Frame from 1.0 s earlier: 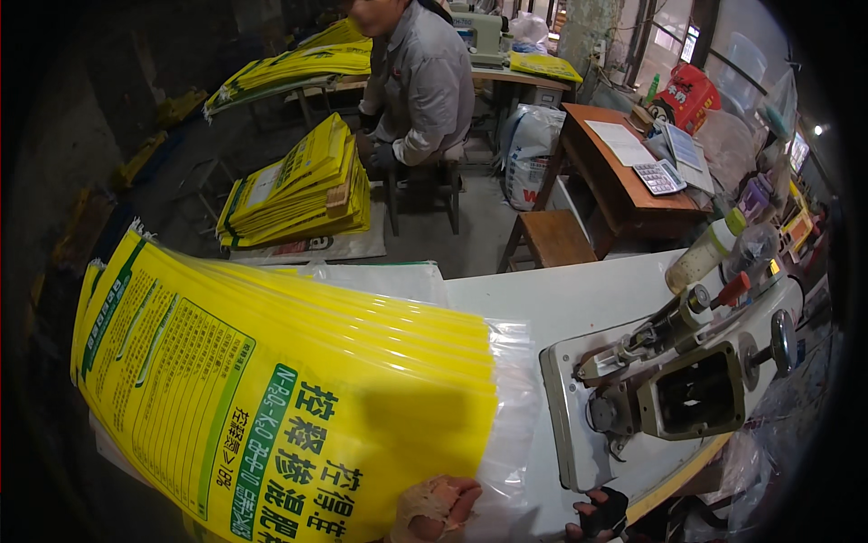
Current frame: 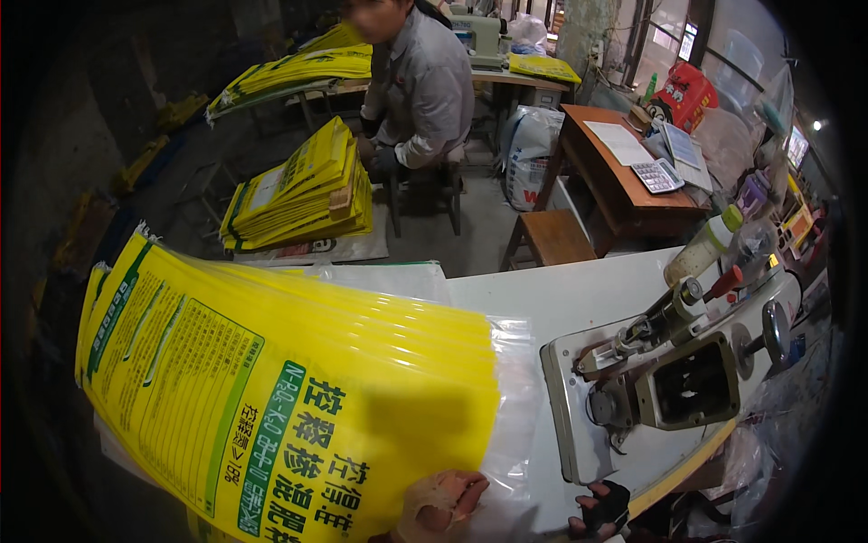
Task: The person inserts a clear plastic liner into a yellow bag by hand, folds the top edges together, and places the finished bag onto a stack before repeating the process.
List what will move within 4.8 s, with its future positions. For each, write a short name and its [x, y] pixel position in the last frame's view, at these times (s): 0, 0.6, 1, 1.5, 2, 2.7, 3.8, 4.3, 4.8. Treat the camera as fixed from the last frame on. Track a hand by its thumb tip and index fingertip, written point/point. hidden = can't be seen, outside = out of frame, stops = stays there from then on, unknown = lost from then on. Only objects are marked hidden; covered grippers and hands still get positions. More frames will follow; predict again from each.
left hand: [480, 485]/[477, 479] [486, 481]/[482, 482] [481, 479]/[478, 478] [476, 474]/[474, 473] [461, 466]/[464, 466] [585, 518]/[587, 507] [658, 437]/[656, 421] [526, 439]/[513, 442] [480, 426]/[478, 439]

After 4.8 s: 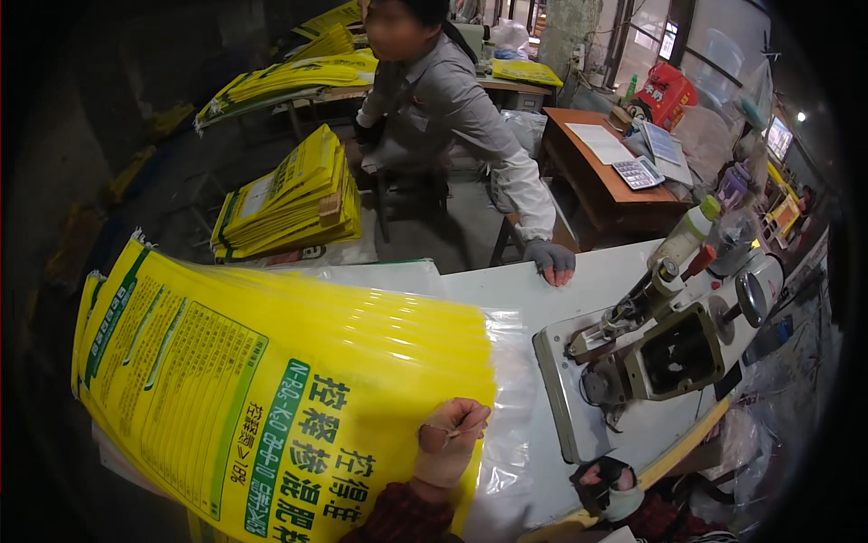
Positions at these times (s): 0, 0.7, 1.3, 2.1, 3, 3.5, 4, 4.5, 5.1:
left hand: [480, 414]/[478, 425] [482, 395]/[480, 409] [493, 405]/[492, 407] [492, 407]/[487, 411] [483, 404]/[481, 409] [479, 456]/[469, 456] [491, 479]/[460, 472] [487, 485]/[469, 484] [494, 486]/[482, 495]
right hand: [594, 476]/[587, 488] [735, 458]/[729, 453] [589, 479]/[591, 491] [588, 473]/[589, 479] [593, 467]/[587, 488] [585, 478]/[579, 492] [589, 486]/[583, 494] [581, 487]/[578, 498] [564, 481]/[570, 493]

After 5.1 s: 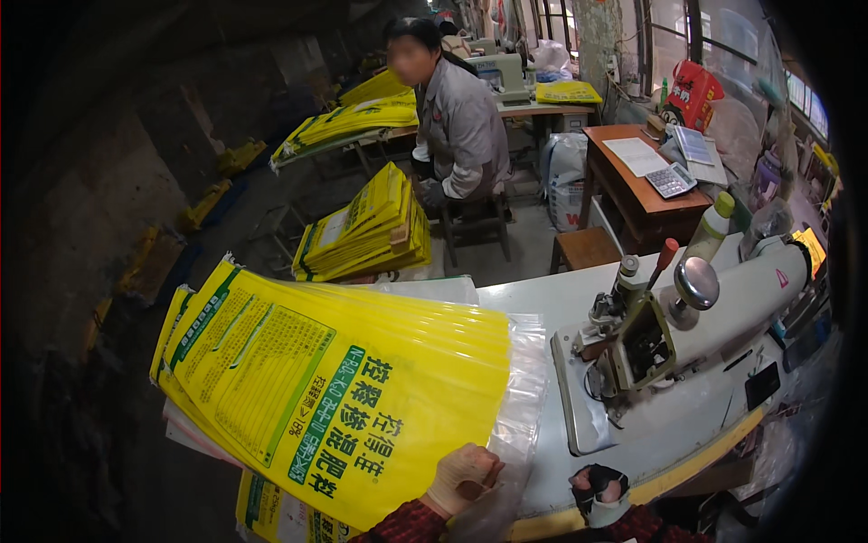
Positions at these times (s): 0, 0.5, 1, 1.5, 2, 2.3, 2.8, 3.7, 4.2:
clear plastic liner: [513, 443] [513, 443] [510, 449] [508, 443] [507, 451] [504, 456] [508, 452] [497, 462] [492, 465]
left hand: [503, 467]/[492, 474] [490, 476]/[479, 485] [502, 478]/[491, 481] [517, 482]/[505, 467] [498, 465]/[490, 471] [490, 463]/[484, 469] [508, 473]/[496, 469] [468, 445]/[469, 447] [436, 428]/[441, 434]
right hand: [575, 478]/[580, 491] [545, 470]/[542, 475] [521, 454]/[517, 458] [517, 453]/[520, 453] [508, 451]/[514, 454] [518, 446]/[522, 454] [514, 456]/[511, 456] stops

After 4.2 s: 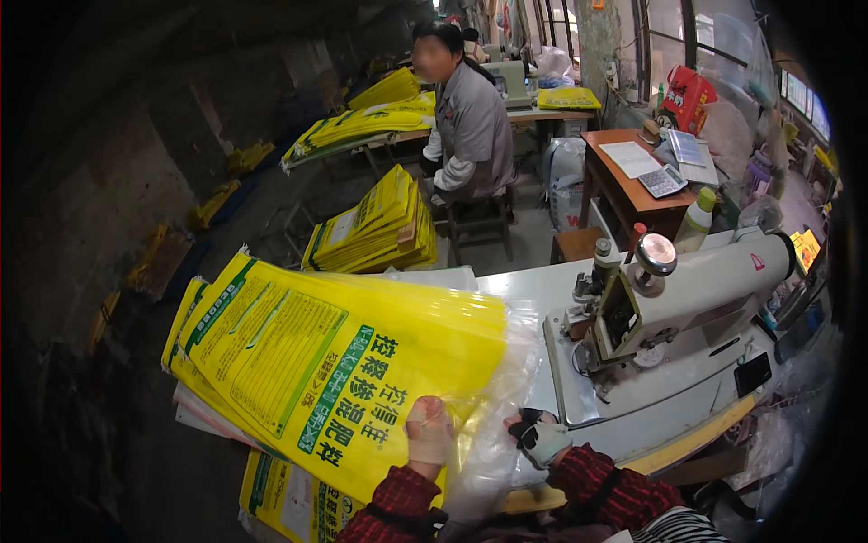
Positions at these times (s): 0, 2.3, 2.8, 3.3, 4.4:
yellow printed woven bag: [335, 379] [357, 413] [361, 426] [346, 430] [316, 450]
clear plastic liner: [488, 437] [473, 494] [476, 502] [490, 499] outside
left hand: [437, 401]/[441, 407] [408, 507]/[403, 504] [400, 510]/[398, 503] [421, 537]/[428, 531] outside
right hand: [507, 425]/[510, 429] [514, 427]/[517, 402] [520, 431]/[517, 422] [494, 403]/[490, 386] [433, 492]/[429, 482]

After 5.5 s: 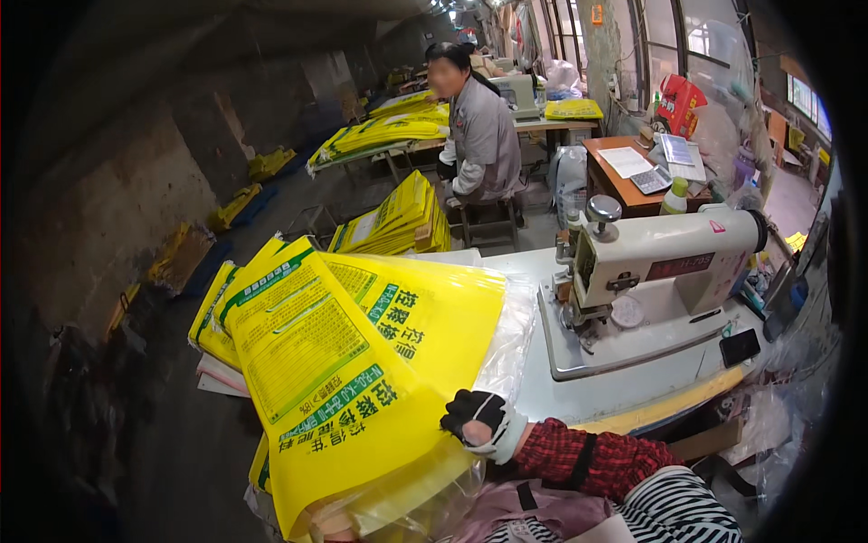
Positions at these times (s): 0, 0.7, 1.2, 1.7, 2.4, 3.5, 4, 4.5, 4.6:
clear plastic liner: [414, 502] [437, 500] [439, 510] [445, 493] [415, 506] [388, 507] [398, 507] [416, 516] [414, 520]
left hand: [419, 465]/[408, 448] [373, 520]/[396, 503] [236, 86]/[238, 91] [434, 485]/[421, 474] [312, 467]/[322, 457] [264, 533]/[280, 528] [286, 522]/[299, 520] [289, 514]/[304, 512] [285, 512]/[301, 511]
right hand: [456, 428]/[449, 422] [460, 423]/[455, 415] [468, 423]/[464, 415] [459, 424]/[456, 418] [468, 433]/[464, 425] [475, 423]/[466, 414] [479, 421]/[470, 411] [480, 425]/[474, 416] [480, 427]/[475, 418]

